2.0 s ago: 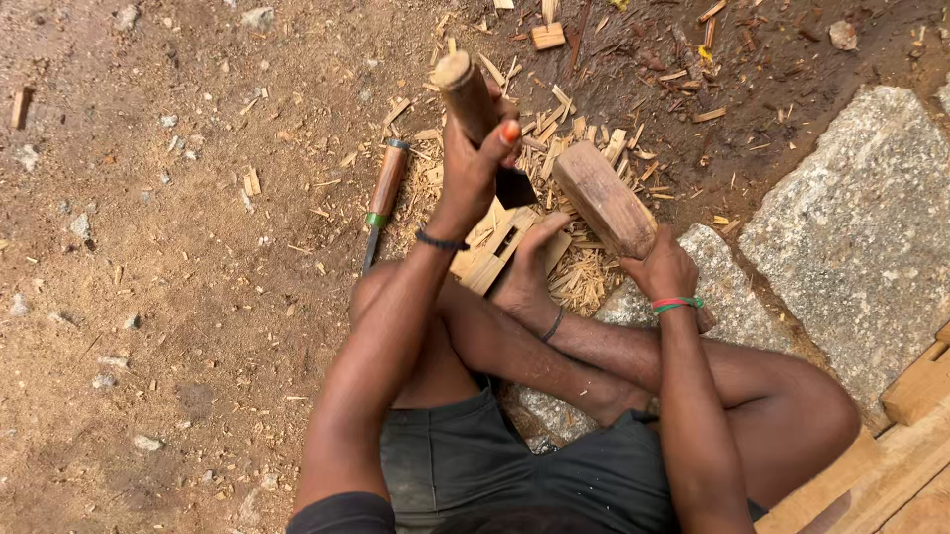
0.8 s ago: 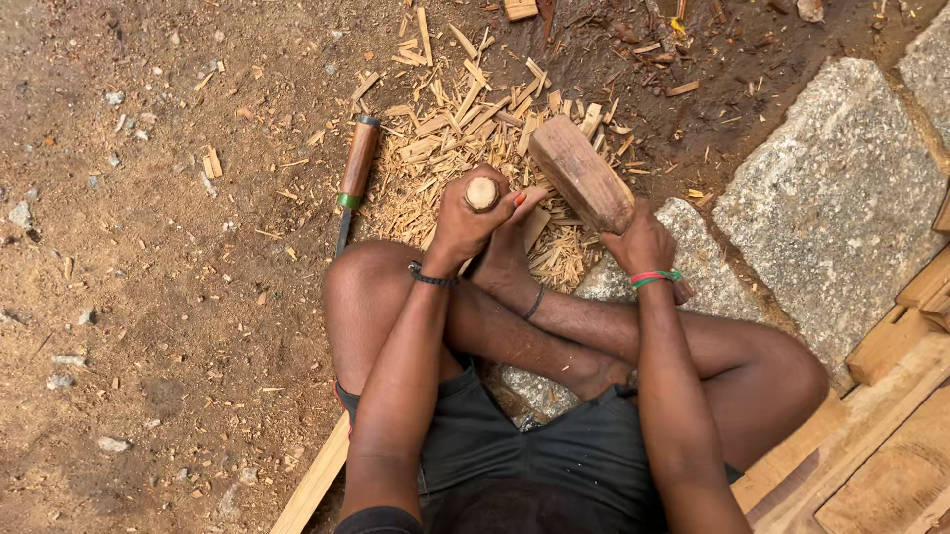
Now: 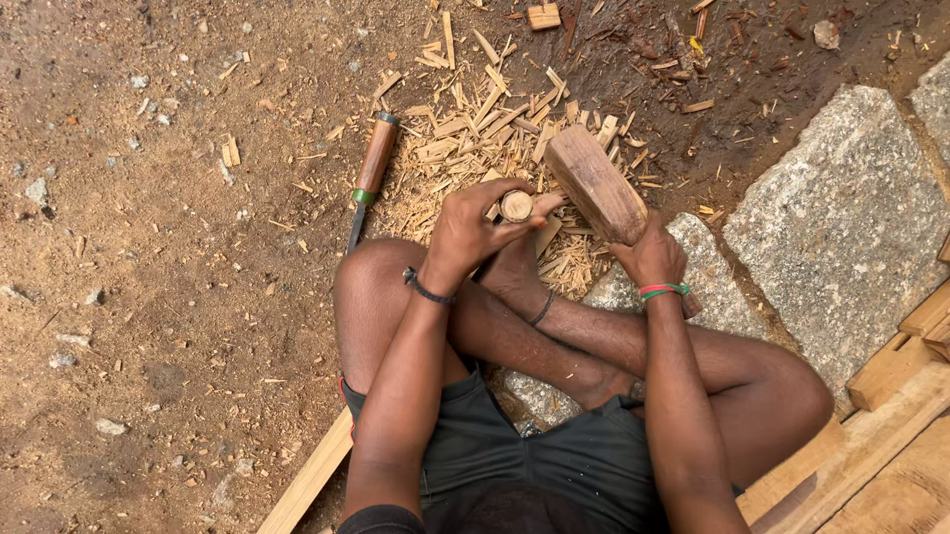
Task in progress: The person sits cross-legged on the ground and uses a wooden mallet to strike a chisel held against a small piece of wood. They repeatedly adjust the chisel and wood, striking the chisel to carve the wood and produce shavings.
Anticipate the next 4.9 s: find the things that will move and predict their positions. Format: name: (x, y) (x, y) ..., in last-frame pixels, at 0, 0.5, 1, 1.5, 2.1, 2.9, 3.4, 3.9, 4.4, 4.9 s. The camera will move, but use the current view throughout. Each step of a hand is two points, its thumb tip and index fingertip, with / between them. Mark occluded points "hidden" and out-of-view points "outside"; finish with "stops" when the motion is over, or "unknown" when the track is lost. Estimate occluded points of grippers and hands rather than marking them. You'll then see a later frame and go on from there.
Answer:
wooden mallet: (606, 193) (606, 193) (605, 191) (605, 189) (606, 190) (607, 189) (605, 189) (603, 188) (607, 189) (653, 162)
wide chisel with pale-topped wooden handle: (515, 209) (498, 186) (474, 200) (499, 195) (501, 199) (501, 202) (521, 204) (517, 206) (504, 200) (509, 200)
left hand: (541, 222)/(527, 181) (540, 189)/(504, 177) (509, 194)/(499, 201) (534, 194)/(522, 196) (538, 200)/(523, 199) (541, 201)/(523, 202) (554, 209)/(540, 204) (548, 210)/(537, 205) (538, 194)/(528, 197) (540, 199)/(529, 202)
right hand: (614, 250)/(649, 219) (613, 247)/(649, 222) (611, 244)/(648, 219) (611, 242)/(649, 210) (612, 243)/(650, 210) (612, 242)/(650, 212) (614, 242)/(652, 211) (610, 244)/(649, 215) (616, 244)/(656, 208) (637, 225)/(677, 190)

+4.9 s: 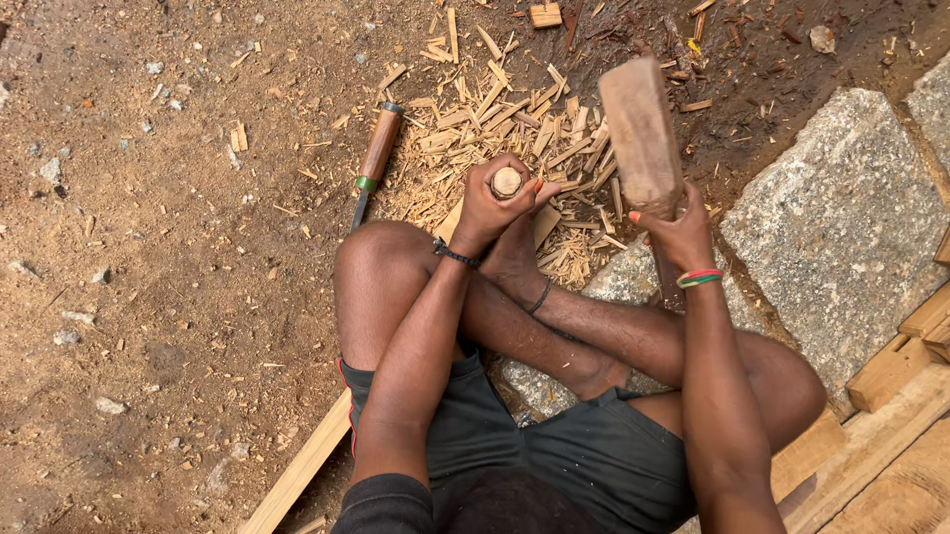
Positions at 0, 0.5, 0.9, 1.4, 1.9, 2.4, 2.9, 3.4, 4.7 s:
wooden mallet: (646, 156) (585, 211) (661, 149) (614, 180) (597, 269) (605, 266) (632, 275) (634, 279) (611, 275)
wide chisel with pale-topped wooden handle: (506, 184) (514, 187) (519, 190) (503, 200) (502, 190) (520, 206) (492, 174) (481, 175) (489, 184)
left hand: (536, 183)/(525, 186) (542, 204)/(524, 162) (547, 202)/(533, 197) (522, 210)/(511, 204) (529, 195)/(515, 188) (553, 191)/(531, 187) (522, 163)/(513, 169) (511, 159)/(504, 167) (523, 171)/(515, 180)
right hand: (631, 216)/(669, 184) (626, 247)/(657, 183) (645, 250)/(742, 189) (621, 277)/(704, 212) (597, 344)/(650, 296) (587, 326)/(610, 298) (600, 332)/(617, 311) (603, 336)/(623, 316) (599, 334)/(627, 302)

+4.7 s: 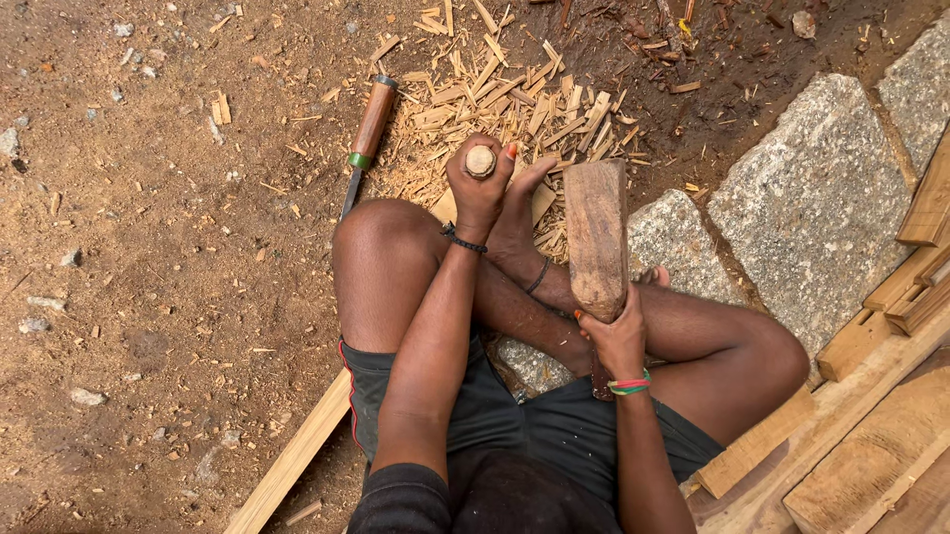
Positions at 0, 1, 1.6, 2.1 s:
wooden mallet: (597, 255) (598, 163) (599, 160) (584, 176)
wide chisel with pale-topped wooden handle: (479, 163) (499, 189) (478, 189) hidden
left hand: (515, 150)/(505, 159) (532, 176)/(521, 169) (515, 178)/(504, 168) (541, 196)/(523, 174)
right hand: (585, 313)/(611, 281) (645, 235)/(710, 158) (632, 240)/(719, 163) (633, 230)/(689, 155)

